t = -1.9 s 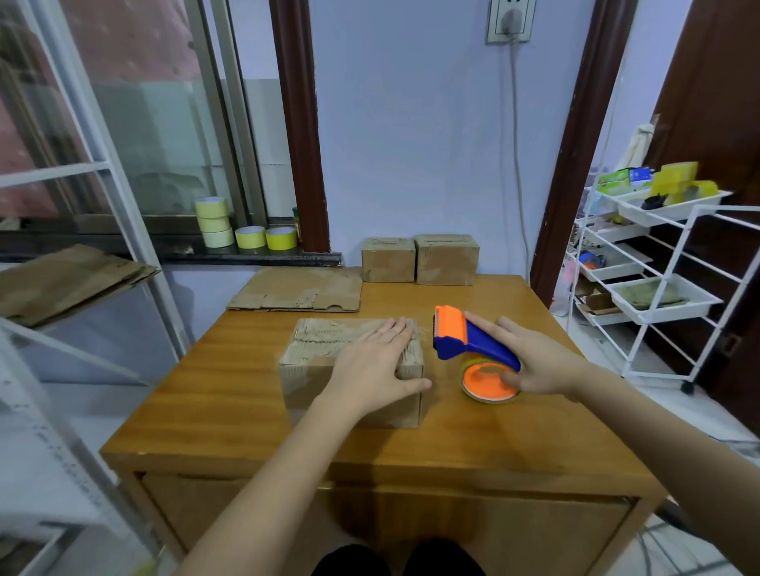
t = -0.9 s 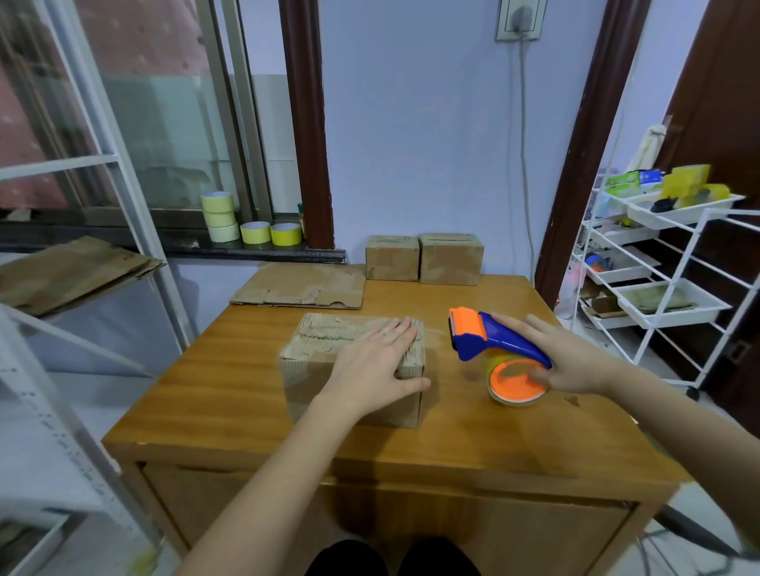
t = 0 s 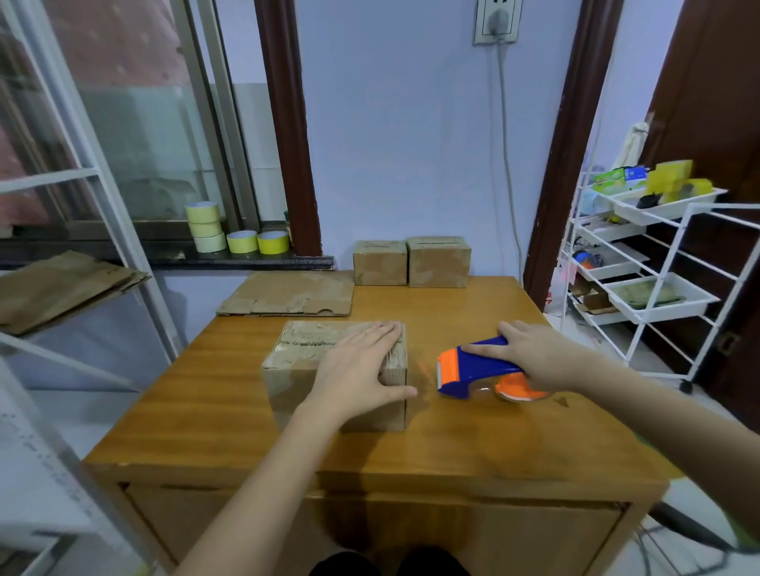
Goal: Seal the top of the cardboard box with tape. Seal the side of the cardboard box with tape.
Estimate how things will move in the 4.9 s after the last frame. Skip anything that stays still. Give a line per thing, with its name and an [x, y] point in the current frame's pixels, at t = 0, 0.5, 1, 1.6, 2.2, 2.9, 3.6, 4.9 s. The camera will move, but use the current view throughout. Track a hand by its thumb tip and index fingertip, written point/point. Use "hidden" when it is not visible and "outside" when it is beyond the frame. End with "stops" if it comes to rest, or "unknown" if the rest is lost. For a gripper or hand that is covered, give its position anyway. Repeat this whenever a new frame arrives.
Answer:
blue and orange tape dispenser with yellow roll: [490, 369] [459, 367] [452, 361] [453, 363] [501, 421] [507, 414] [501, 312] [482, 376]
left hand: [424, 381]/[404, 308] [418, 388]/[404, 311] stops
right hand: [499, 358]/[454, 329] [451, 367]/[414, 340] [443, 337]/[406, 343] [453, 342]/[420, 352] [496, 400]/[463, 379] [486, 373]/[494, 356] [497, 302]/[507, 278] [429, 378]/[433, 375]

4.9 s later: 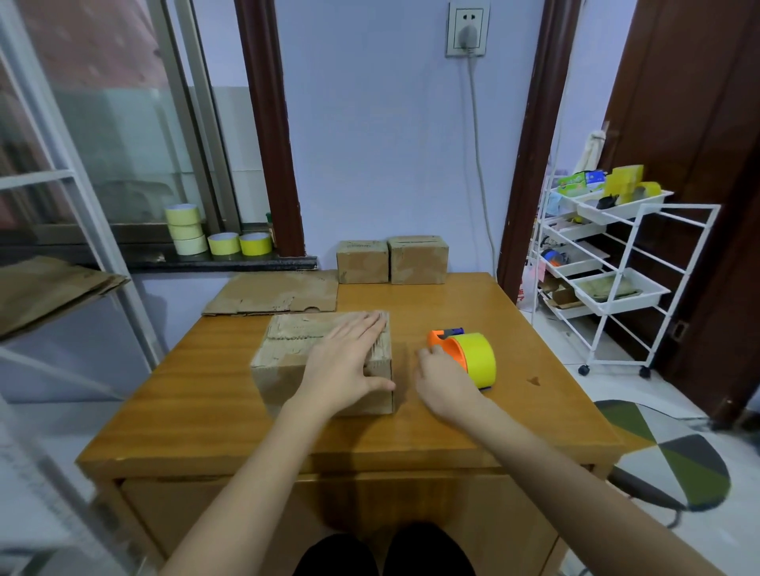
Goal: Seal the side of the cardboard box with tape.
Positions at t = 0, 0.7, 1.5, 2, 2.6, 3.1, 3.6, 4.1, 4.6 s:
brown cardboard box: [323, 363] [331, 348] [325, 354] [336, 370] [329, 371] [334, 369] [335, 370] [332, 370] [352, 367]
left hand: [403, 375]/[385, 301] [380, 348]/[347, 272] [366, 336]/[348, 274] [408, 372]/[396, 307] [365, 367]/[334, 313] [302, 340]/[272, 314] [295, 345]/[287, 350] [337, 350]/[335, 327] [331, 347]/[338, 326]
right hand: [415, 364]/[418, 362] [396, 323]/[401, 324] [353, 299]/[358, 273] [404, 350]/[402, 332] [385, 343]/[378, 321] [390, 342]/[396, 314] [390, 347]/[393, 340] [387, 333]/[404, 316] [386, 340]/[383, 330]

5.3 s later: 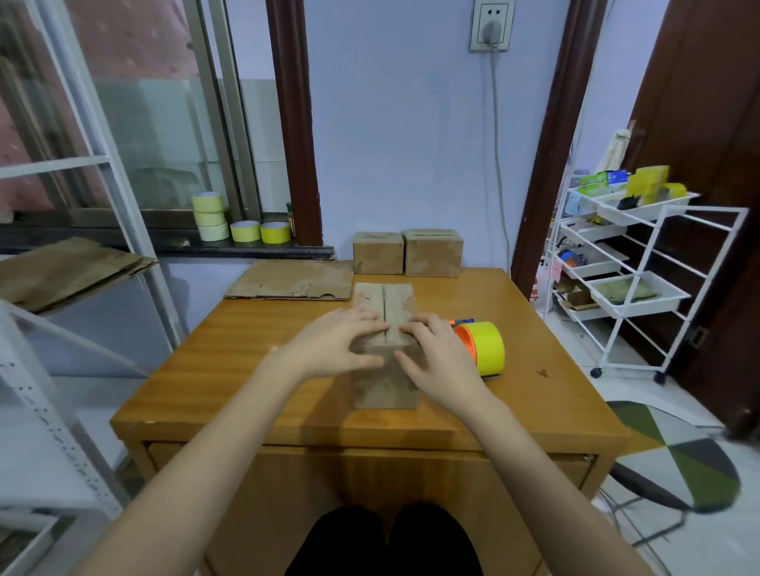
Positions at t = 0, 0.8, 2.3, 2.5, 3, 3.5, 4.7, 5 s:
blue and orange tape dispenser with yellow roll: [477, 348] [475, 348] [457, 352] [447, 338] [476, 330] [473, 319] [484, 309] [491, 309]
left hand: [388, 355]/[392, 314] [469, 390]/[455, 351] [452, 285]/[464, 282] [452, 271]/[452, 279] [391, 322]/[405, 329] [411, 337]/[426, 343] [376, 307]/[384, 338] [354, 308]/[358, 338]
right hand: [394, 349]/[401, 321] [487, 386]/[498, 354] [439, 362]/[448, 287] [419, 378]/[428, 297] [455, 345]/[490, 304] [443, 337]/[494, 298] [453, 303]/[509, 281] [455, 314]/[511, 288]

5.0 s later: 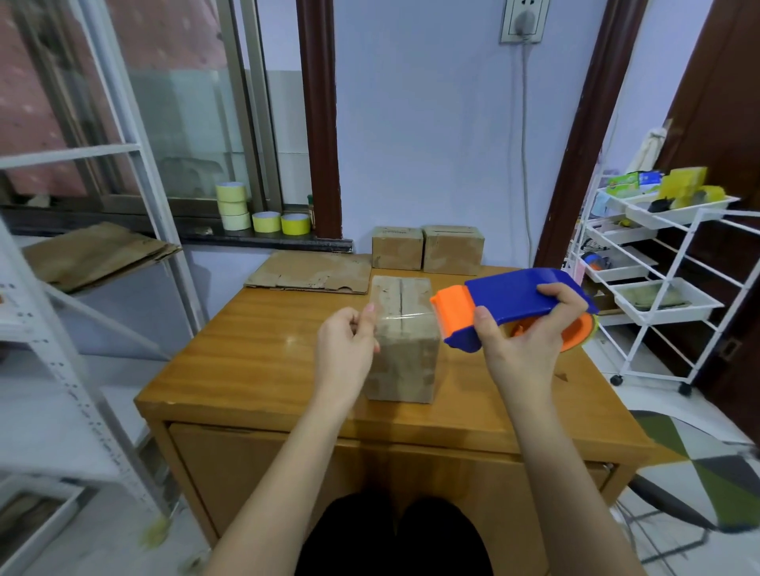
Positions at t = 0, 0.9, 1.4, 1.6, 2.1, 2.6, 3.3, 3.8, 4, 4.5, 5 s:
blue and orange tape dispenser with yellow roll: [513, 309] [534, 308] [520, 319] [510, 330] [503, 339] [503, 339] [503, 340] [502, 340] [502, 331] [498, 333] [504, 290]
left hand: [372, 301]/[375, 332] [347, 302]/[343, 330] [353, 310]/[349, 339] [357, 315]/[355, 346] [364, 330]/[363, 359] [403, 355]/[362, 309] [400, 343]/[403, 307] [436, 342]/[440, 306] [429, 345]/[432, 322] [432, 332]/[437, 303] [433, 334]/[440, 297]
right hand: [476, 312]/[535, 288] [492, 323]/[540, 290] [481, 338]/[523, 304] [475, 344]/[517, 319] [466, 348]/[506, 323] [465, 345]/[506, 321] [465, 343]/[505, 319] [464, 343]/[504, 319] [461, 333]/[496, 307] [453, 331]/[481, 309] [479, 333]/[468, 277]

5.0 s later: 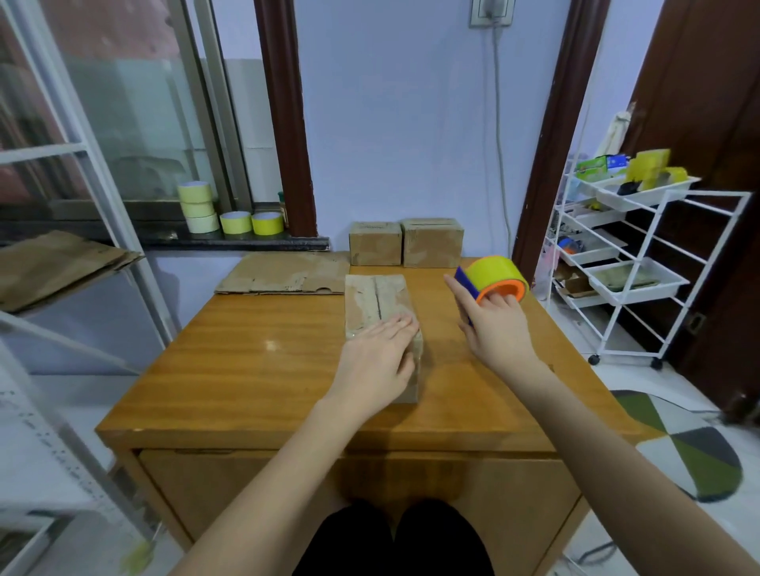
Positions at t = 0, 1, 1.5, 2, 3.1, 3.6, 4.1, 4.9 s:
blue and orange tape dispenser with yellow roll: [489, 285] [489, 359] stops
left hand: [419, 337]/[425, 297] [414, 332]/[424, 305] [407, 349]/[419, 307] [374, 347]/[374, 310] [328, 368]/[330, 318] [356, 362]/[355, 334] [348, 345]/[354, 336] [371, 352]/[348, 337]
right hand: [465, 329]/[451, 273] [496, 384]/[474, 346] [508, 386]/[517, 339] [400, 352]/[391, 322] [428, 358]/[407, 329] [410, 359]/[408, 342] [409, 332]/[408, 347] [394, 356]/[408, 349]

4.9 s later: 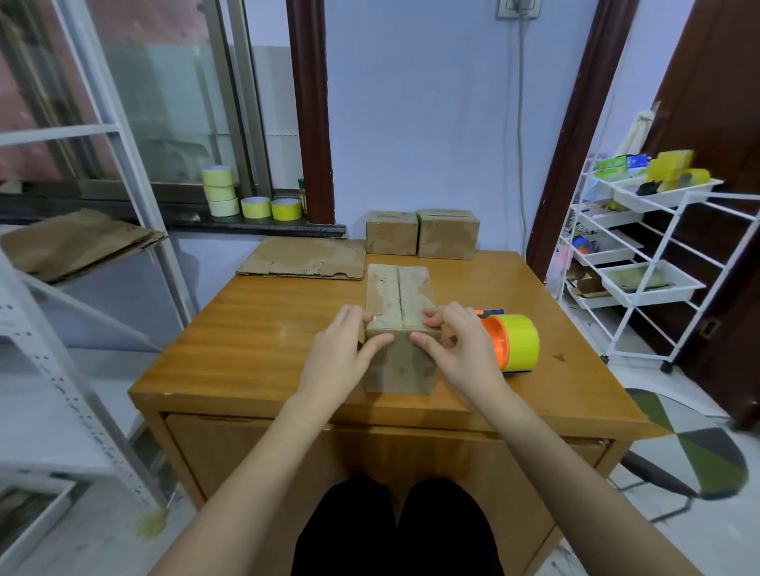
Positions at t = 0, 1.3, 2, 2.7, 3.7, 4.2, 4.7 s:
left hand: [391, 330]/[368, 316] [396, 335]/[403, 313] [410, 336]/[412, 305] [356, 334]/[350, 326] [377, 274]/[376, 267] [401, 326]/[400, 302] [486, 340]/[492, 318]
right hand: [411, 335]/[425, 330] [427, 311]/[425, 328] [383, 277]/[376, 267] [404, 283]/[423, 286] [395, 335]/[402, 301] [392, 336]/[408, 284] [534, 343]/[548, 308]

